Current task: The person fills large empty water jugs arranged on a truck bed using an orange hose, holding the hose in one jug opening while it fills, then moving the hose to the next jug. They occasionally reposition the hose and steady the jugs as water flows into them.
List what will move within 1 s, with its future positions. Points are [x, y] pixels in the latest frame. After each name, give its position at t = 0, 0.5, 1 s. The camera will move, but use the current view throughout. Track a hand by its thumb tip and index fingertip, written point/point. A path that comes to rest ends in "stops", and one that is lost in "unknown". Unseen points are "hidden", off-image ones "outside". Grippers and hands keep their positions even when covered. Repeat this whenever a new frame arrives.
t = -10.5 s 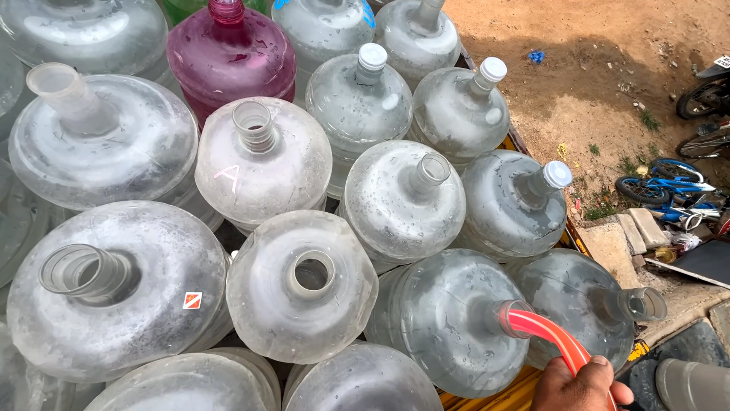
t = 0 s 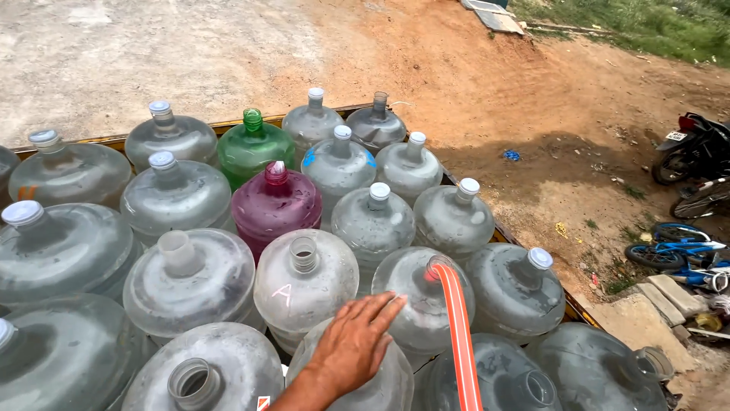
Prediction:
orange striped hose: hidden [445, 356] [443, 371]
left hand: [382, 339]/[394, 294] [462, 311]/[446, 300] [467, 305]/[455, 298]

